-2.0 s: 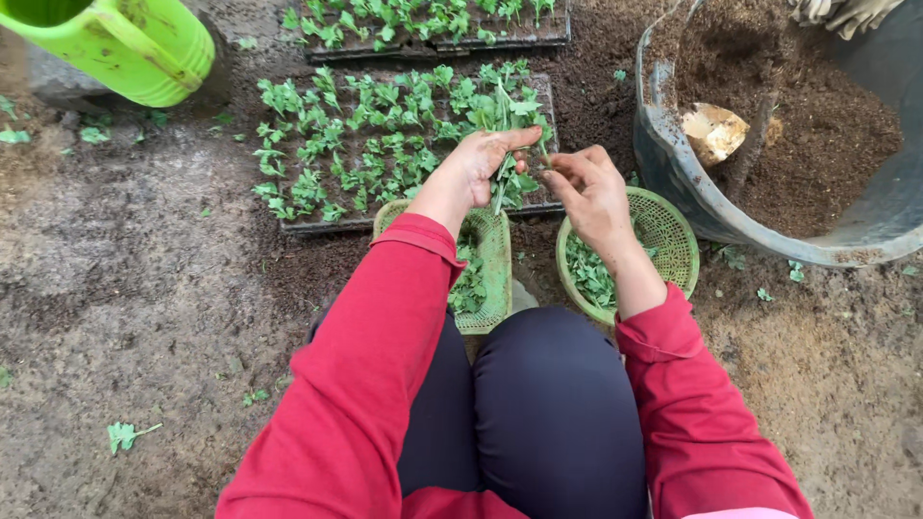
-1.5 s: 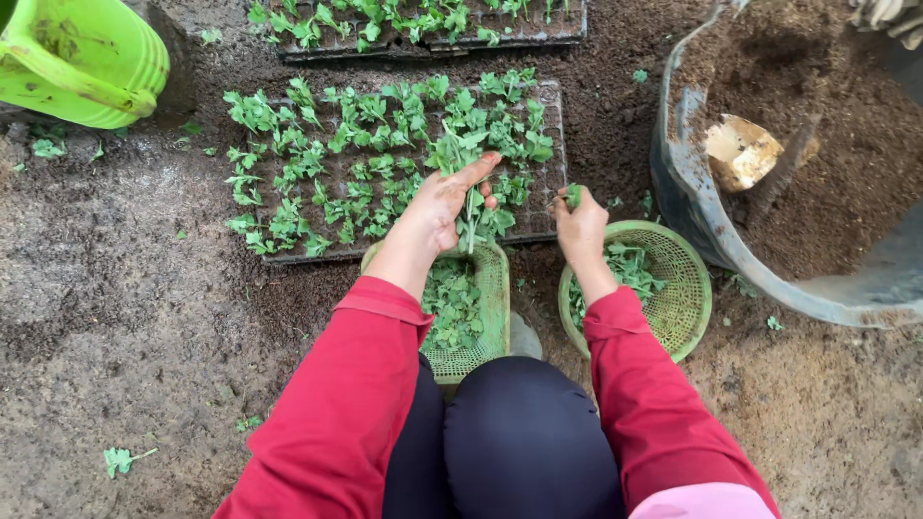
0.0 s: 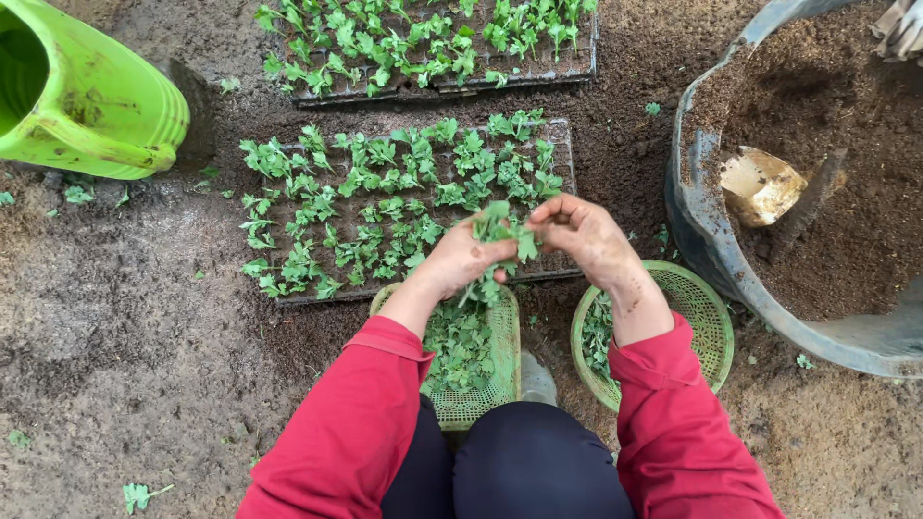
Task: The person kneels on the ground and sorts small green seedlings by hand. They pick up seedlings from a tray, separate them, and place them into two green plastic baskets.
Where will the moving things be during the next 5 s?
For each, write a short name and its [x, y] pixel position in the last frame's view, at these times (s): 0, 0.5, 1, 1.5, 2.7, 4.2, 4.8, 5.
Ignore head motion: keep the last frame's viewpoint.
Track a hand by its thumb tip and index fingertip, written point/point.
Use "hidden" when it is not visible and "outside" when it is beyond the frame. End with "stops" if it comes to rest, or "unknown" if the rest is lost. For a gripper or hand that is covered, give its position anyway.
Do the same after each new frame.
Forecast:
bunch of green seedlings: [496, 245] [482, 244] [467, 244] [465, 246] [465, 259] [460, 220] [462, 189] [456, 181]
green seedling cutting: hidden hidden hidden hidden hidden [505, 241] [595, 102] [573, 99]
left hand: [521, 249]/[507, 229] [516, 245]/[508, 228] [505, 255]/[500, 243] [494, 272]/[484, 235] [475, 289]/[472, 247] [502, 237]/[459, 218] [474, 184]/[480, 172] [477, 175]/[479, 175]
right hand: [534, 228]/[532, 218] [534, 252]/[540, 242] [533, 272]/[533, 264] [515, 270]/[505, 264] [508, 293]/[506, 281] [513, 261]/[511, 252] [587, 124]/[588, 122] [569, 118]/[570, 118]

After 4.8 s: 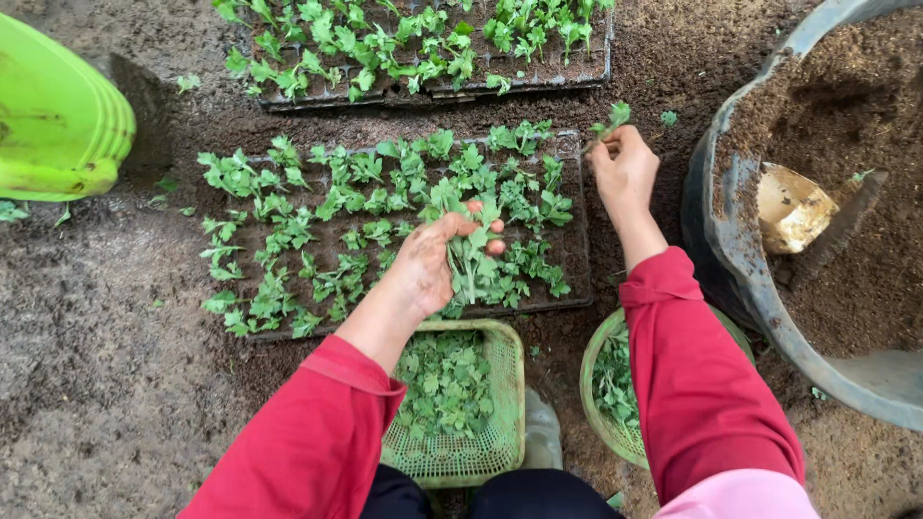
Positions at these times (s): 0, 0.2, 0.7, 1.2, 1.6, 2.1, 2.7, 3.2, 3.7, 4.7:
bunch of green seedlings: [461, 231] [454, 222] [454, 222] [464, 243] [426, 245] [465, 228] [447, 234] [461, 239] [443, 258] [463, 265]
green seedling cutting: [613, 120] [584, 113] [560, 132] stops
green seedling cutting: hidden hidden hidden [544, 210] [480, 267] [511, 226] [566, 154] stops
left hand: [476, 228]/[482, 208] [480, 217]/[481, 213] [494, 214]/[497, 215] [482, 232]/[486, 219] [460, 222]/[443, 226] [508, 226]/[492, 217] [472, 200]/[491, 212] [486, 220]/[465, 231] [470, 259]/[473, 247] [492, 270]/[482, 255]
right hand: [601, 144]/[602, 141] [578, 132]/[579, 133] [556, 155]/[565, 147] [538, 229]/[537, 222] [497, 305]/[496, 305] [523, 261]/[511, 266] [568, 168]/[573, 164] [503, 255]/[499, 246] [532, 269]/[536, 264] [516, 280]/[512, 280]

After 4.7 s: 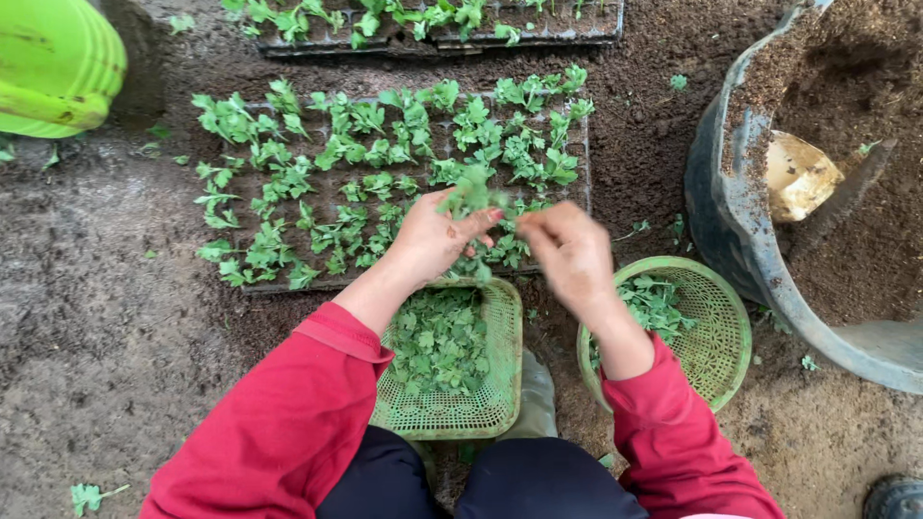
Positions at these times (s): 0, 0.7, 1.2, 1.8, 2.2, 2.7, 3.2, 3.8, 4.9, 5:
bunch of green seedlings: [470, 209] [467, 193] [485, 216] [444, 210] [499, 232] [481, 259] [473, 236] [475, 232] [453, 230] [459, 229]
green seedling cutting: [519, 212] [580, 140] stops
green seedling cutting: hidden hidden [539, 240] [526, 236] [539, 263] [624, 211] [575, 166] stops
green seedling cutting: hidden hidden hidden hidden hidden hidden hidden [518, 246] [606, 184] [608, 184]
left hand: [500, 213]/[489, 202] [503, 192]/[496, 199] [533, 237]/[524, 214] [484, 219]/[492, 209] [540, 263]/[520, 228] [498, 289]/[484, 270] [508, 256]/[506, 267] [511, 247]/[502, 262] [487, 225]/[488, 224] [488, 228]/[492, 224]
right hand: [524, 225]/[519, 225] [583, 155]/[587, 149] [545, 243]/[538, 234] [561, 246]/[554, 233] [538, 267]/[538, 260] [619, 215]/[622, 210] [580, 176]/[583, 171] [510, 263]/[515, 245] [597, 206]/[595, 202] [597, 200]/[598, 198]

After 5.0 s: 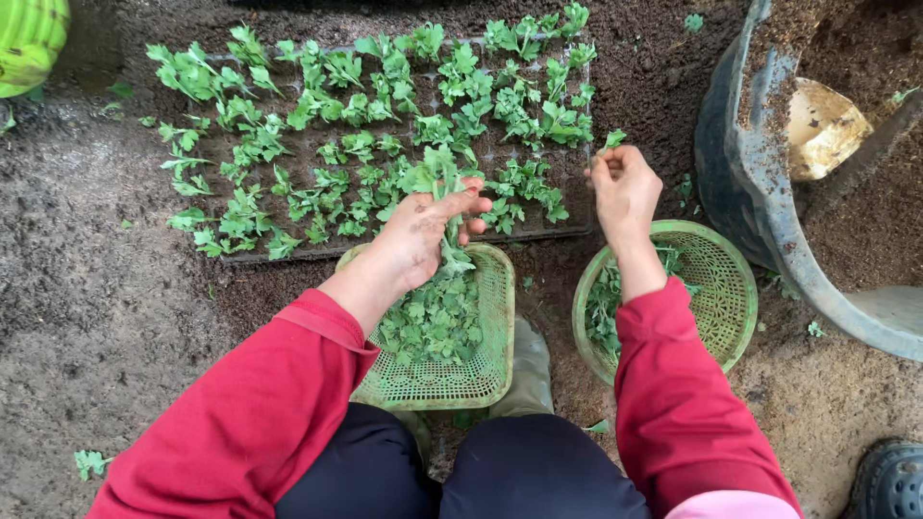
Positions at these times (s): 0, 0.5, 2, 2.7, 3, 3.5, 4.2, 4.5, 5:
bunch of green seedlings: [443, 195] [462, 191] [411, 208] [468, 206] [468, 205] [469, 201] [445, 213] [496, 235] [462, 298]
green seedling cutting: [611, 141] [581, 141] hidden hidden hidden hidden hidden hidden hidden
green seedling cutting: hidden hidden [464, 224] [510, 238] [604, 160] [579, 170] [572, 176] stops
green seedling cutting: hidden hidden hidden hidden hidden hidden [518, 234] [541, 279] [613, 221]
left hand: [474, 192]/[481, 189] [478, 191]/[494, 184] [450, 184]/[445, 185] [518, 210]/[506, 206] [481, 201]/[496, 191] [485, 199]/[500, 178] [464, 184]/[491, 170] [527, 277]/[515, 268] [447, 315]/[445, 310]
right hand: [598, 160]/[599, 157] [575, 158]/[579, 157] [489, 257]/[491, 259] [513, 249]/[508, 249] [596, 181]/[598, 179] [582, 191]/[589, 188] [546, 240]/[533, 232] [532, 281]/[528, 274] [615, 223]/[615, 218]

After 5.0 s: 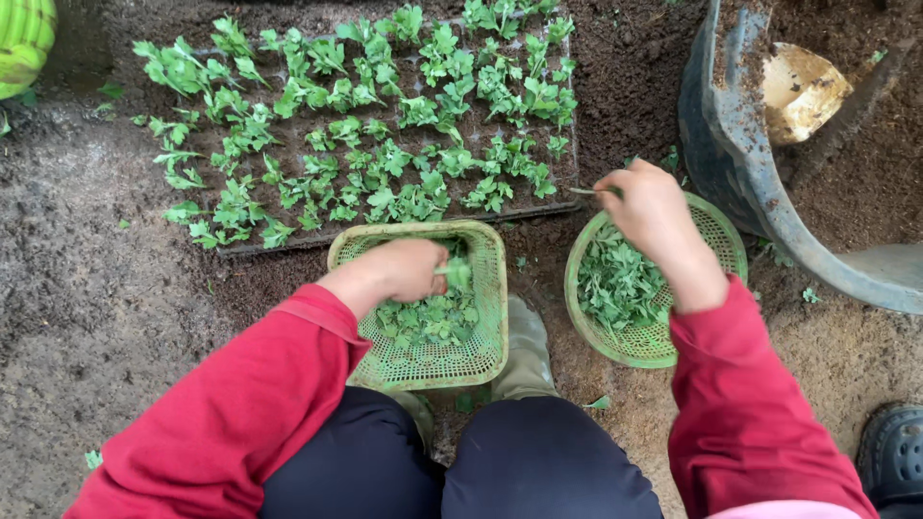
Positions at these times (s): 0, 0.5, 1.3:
bunch of green seedlings: [454, 271] [457, 245] [501, 272]
green seedling cutting: [600, 190] [595, 200] [583, 225]
left hand: [440, 288]/[439, 284] [472, 243]/[480, 254] [524, 290]/[528, 290]
right hand: [601, 192]/[601, 188] [573, 189]/[578, 187] [533, 293]/[533, 285]

